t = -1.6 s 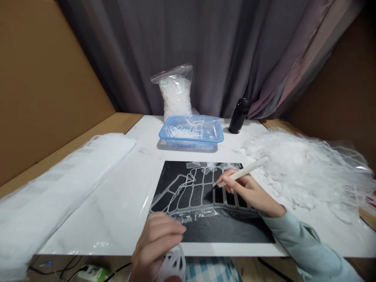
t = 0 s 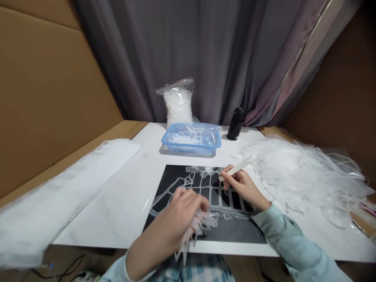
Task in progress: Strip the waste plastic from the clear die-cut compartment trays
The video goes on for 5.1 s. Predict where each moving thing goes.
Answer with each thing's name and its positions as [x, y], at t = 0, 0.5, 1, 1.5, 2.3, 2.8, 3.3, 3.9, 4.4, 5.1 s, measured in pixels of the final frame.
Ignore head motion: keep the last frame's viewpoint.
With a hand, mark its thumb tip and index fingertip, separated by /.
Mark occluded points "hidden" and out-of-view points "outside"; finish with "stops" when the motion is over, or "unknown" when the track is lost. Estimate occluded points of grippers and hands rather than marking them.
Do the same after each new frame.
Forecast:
white craft knife: [237, 168] [237, 167] [240, 165] [239, 172] [240, 226] [234, 235] [230, 232] [229, 226] [237, 223] [245, 196]
bunch of white plastic waste strips: [197, 229] [174, 130] [173, 122] hidden hidden hidden hidden hidden hidden hidden
clear die-cut plastic sheet with white grid: [203, 190] [203, 190] [203, 190] [203, 190] [203, 190] [203, 190] [203, 190] [200, 197] stops
left hand: [197, 213]/[205, 215] [182, 126]/[179, 121] [179, 126]/[178, 116] [210, 195]/[206, 183] [213, 246]/[219, 224] [218, 255]/[219, 227] [221, 253]/[220, 226] [223, 252]/[220, 226] [219, 248]/[220, 224] [218, 246]/[219, 223]
right hand: [221, 172]/[222, 180] [224, 170]/[224, 176] [226, 168]/[226, 178] [224, 172]/[217, 173] [222, 218]/[212, 206] [220, 219]/[209, 207] [220, 212]/[208, 197] [222, 206]/[210, 190] [229, 202]/[218, 187] [233, 182]/[225, 172]

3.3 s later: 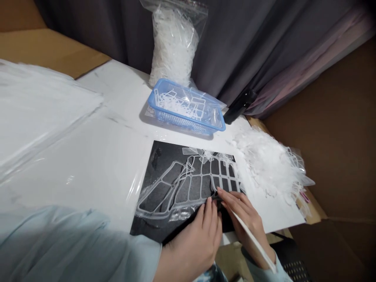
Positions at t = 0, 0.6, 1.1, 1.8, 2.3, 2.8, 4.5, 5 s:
white craft knife: [246, 230] [246, 225] [253, 221] [260, 193] [248, 200] [242, 214] hidden hidden
clear die-cut plastic sheet with white grid: [198, 186] [199, 186] [199, 185] [200, 185] [196, 180] [192, 192] [195, 196] [196, 197]
left hand: [220, 241]/[220, 216] [220, 238]/[219, 215] [221, 238]/[221, 215] [221, 237]/[221, 214] [234, 232]/[229, 205] [227, 176]/[230, 166] [216, 189]/[228, 179] [217, 193]/[229, 179]
right hand: [226, 205]/[218, 191] [229, 199]/[222, 184] [237, 196]/[230, 181] [244, 175]/[238, 163] [232, 182]/[222, 172] [220, 194]/[210, 183] unknown

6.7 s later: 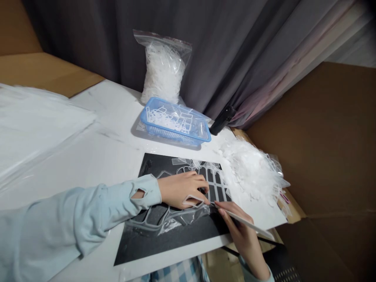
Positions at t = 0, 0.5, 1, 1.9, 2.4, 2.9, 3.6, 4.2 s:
white craft knife: [243, 220] [233, 234] [258, 183] [270, 193] [245, 189] [245, 188] [234, 190] [224, 202]
small white rectangular plastic frame: [194, 201] [195, 199] [195, 199] [192, 188] [192, 183] [192, 178] hidden hidden
small white rectangular plastic frame: hidden hidden [232, 175] [218, 178] [200, 181] [196, 177] hidden hidden
left hand: [198, 202]/[209, 206] [199, 202]/[209, 206] [199, 202]/[209, 207] [206, 188]/[202, 188] [204, 184]/[203, 185] [201, 173]/[208, 174] [203, 194]/[209, 192] [200, 197]/[206, 192]
right hand: [221, 211]/[213, 204] [218, 210]/[209, 200] [247, 173]/[244, 165] [242, 180]/[232, 175] [218, 182]/[210, 175] [221, 182]/[213, 177] [217, 186]/[212, 183] [212, 190]/[204, 181]

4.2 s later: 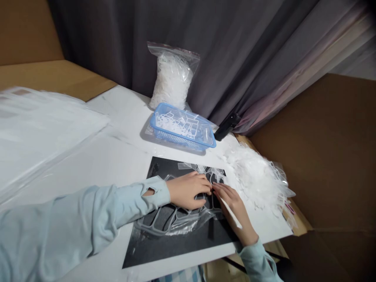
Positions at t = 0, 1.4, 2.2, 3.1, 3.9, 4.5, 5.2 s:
white craft knife: [229, 209] [251, 196] [235, 196] [228, 219] [222, 178] [226, 176] [226, 177]
clear die-cut plastic sheet with white grid: [189, 211] [189, 211] [189, 211] [188, 211] [195, 198] [206, 194] [206, 196]
left hand: [205, 202]/[211, 198] [210, 209]/[214, 198] [206, 196]/[198, 197] [204, 198]/[197, 199] [206, 180]/[198, 191] [209, 198]/[212, 198] [207, 199]/[207, 201]
right hand: [216, 195]/[209, 187] [234, 193]/[229, 189] [218, 195]/[213, 190] [211, 199]/[203, 191] [212, 188]/[202, 191] [218, 184]/[214, 186] [218, 185]/[213, 189]

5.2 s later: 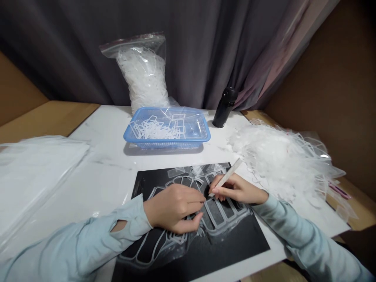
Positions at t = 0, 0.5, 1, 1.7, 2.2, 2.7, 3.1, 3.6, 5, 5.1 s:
left hand: [202, 213]/[205, 213] [200, 213]/[201, 215] [201, 211]/[207, 212] [201, 211]/[206, 212] [199, 211]/[209, 211] [199, 209]/[207, 212] [201, 211]/[212, 209] [203, 212]/[210, 208] [200, 231]/[218, 222] [199, 234]/[216, 228]
right hand: [213, 192]/[211, 194] [214, 195]/[212, 198] [215, 198]/[213, 202] [215, 193]/[215, 197] [213, 196]/[211, 200] [214, 196]/[213, 200] [215, 194]/[216, 198] [217, 201]/[223, 207] [220, 205]/[224, 208] [220, 204]/[223, 207]

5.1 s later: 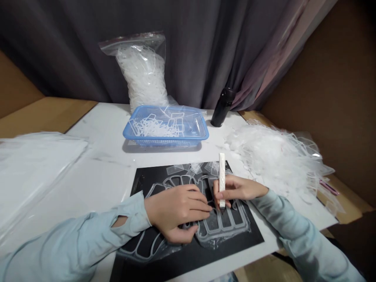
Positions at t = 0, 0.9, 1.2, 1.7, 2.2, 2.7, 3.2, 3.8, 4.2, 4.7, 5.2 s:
white craft knife: [222, 181] [223, 188] [222, 187] [223, 188] [223, 187] [223, 188] [223, 188] [222, 188] [222, 188] [222, 188] [227, 190]
left hand: [197, 227]/[214, 222] [206, 217]/[208, 213] [207, 217]/[206, 218] [206, 218]/[206, 217] [208, 220]/[211, 215] [204, 218]/[208, 219] [196, 219]/[202, 220] [195, 219]/[199, 222] [203, 228]/[203, 223] [203, 206]/[191, 210] [207, 205]/[195, 207]
right hand: [218, 199]/[221, 202] [219, 210]/[220, 214] [219, 209]/[219, 213] [219, 209]/[221, 212] [219, 209]/[219, 212] [219, 210]/[220, 214] [220, 210]/[221, 214] [220, 211]/[221, 214] [220, 212]/[222, 215] [219, 212]/[222, 214] [220, 210]/[207, 219]

